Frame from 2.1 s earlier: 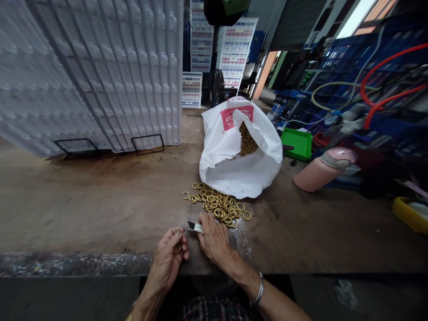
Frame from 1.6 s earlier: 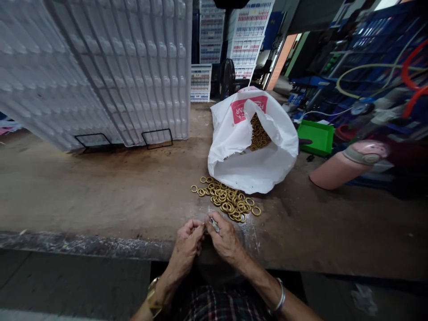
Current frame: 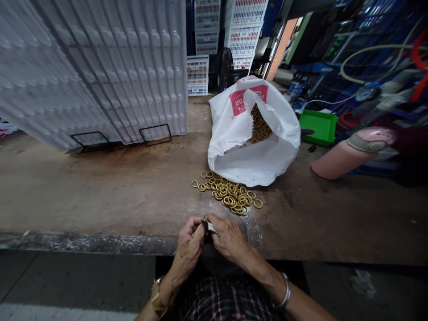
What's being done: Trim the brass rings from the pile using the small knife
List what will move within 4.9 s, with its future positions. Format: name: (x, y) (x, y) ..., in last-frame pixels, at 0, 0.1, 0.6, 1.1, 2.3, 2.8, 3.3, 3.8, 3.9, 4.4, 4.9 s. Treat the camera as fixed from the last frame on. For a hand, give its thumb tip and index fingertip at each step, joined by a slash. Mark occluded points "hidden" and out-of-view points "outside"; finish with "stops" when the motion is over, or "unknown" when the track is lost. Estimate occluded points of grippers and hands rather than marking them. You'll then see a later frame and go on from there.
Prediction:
small utility knife: (210, 227) (209, 227) (196, 190) (191, 181) (207, 213) (215, 216) (216, 219) (212, 225) (210, 229) (208, 228) (208, 208)
brass ring: (204, 222) (203, 222) (196, 229) (187, 238) hidden hidden hidden hidden hidden hidden hidden
brass ring: (195, 184) (195, 184) (195, 184) hidden (195, 218) (204, 226) (204, 227) (203, 226) (202, 226) (202, 226) (195, 228)
left hand: (206, 222)/(205, 228) (204, 223)/(204, 229) (192, 223)/(197, 229) (185, 223)/(191, 230) (189, 221)/(190, 219) (206, 226)/(207, 230) (203, 226)/(204, 235) (201, 225)/(202, 233) (201, 224)/(202, 232) (201, 226)/(201, 234) (194, 225)/(199, 234)
right hand: (217, 233)/(207, 227) (216, 231)/(208, 226) (204, 194)/(200, 189) (196, 184)/(196, 183) (199, 212)/(200, 215) (205, 217)/(210, 228) (206, 219)/(210, 227) (213, 227)/(206, 227) (214, 232)/(205, 229) (216, 235)/(206, 228) (215, 213)/(209, 210)

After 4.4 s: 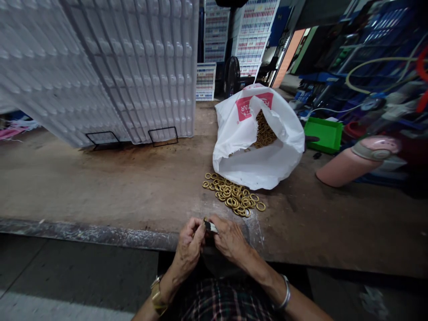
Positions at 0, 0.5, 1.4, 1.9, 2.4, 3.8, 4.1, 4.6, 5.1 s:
small utility knife: (211, 226) (212, 208) (201, 176) (197, 177) (210, 213) (218, 215) (220, 211) (222, 208) (214, 223)
brass ring: hidden (194, 244) (183, 238) (185, 239) hidden hidden hidden hidden hidden
brass ring: (208, 176) (208, 176) hidden hidden (201, 214) (207, 219) stops
left hand: (205, 223)/(204, 232) (199, 221)/(203, 231) (186, 216)/(187, 228) (188, 217)/(190, 229) (202, 214)/(201, 218) (208, 219)/(210, 221) (210, 217)/(210, 226) (210, 217)/(210, 226) (207, 216)/(206, 226)
right hand: (218, 234)/(209, 227) (218, 212)/(212, 210) (207, 175)/(207, 176) (204, 179)/(201, 176) (204, 214)/(202, 218) (208, 213)/(209, 220) (210, 213)/(212, 222) (213, 210)/(212, 222) (217, 227)/(209, 225)

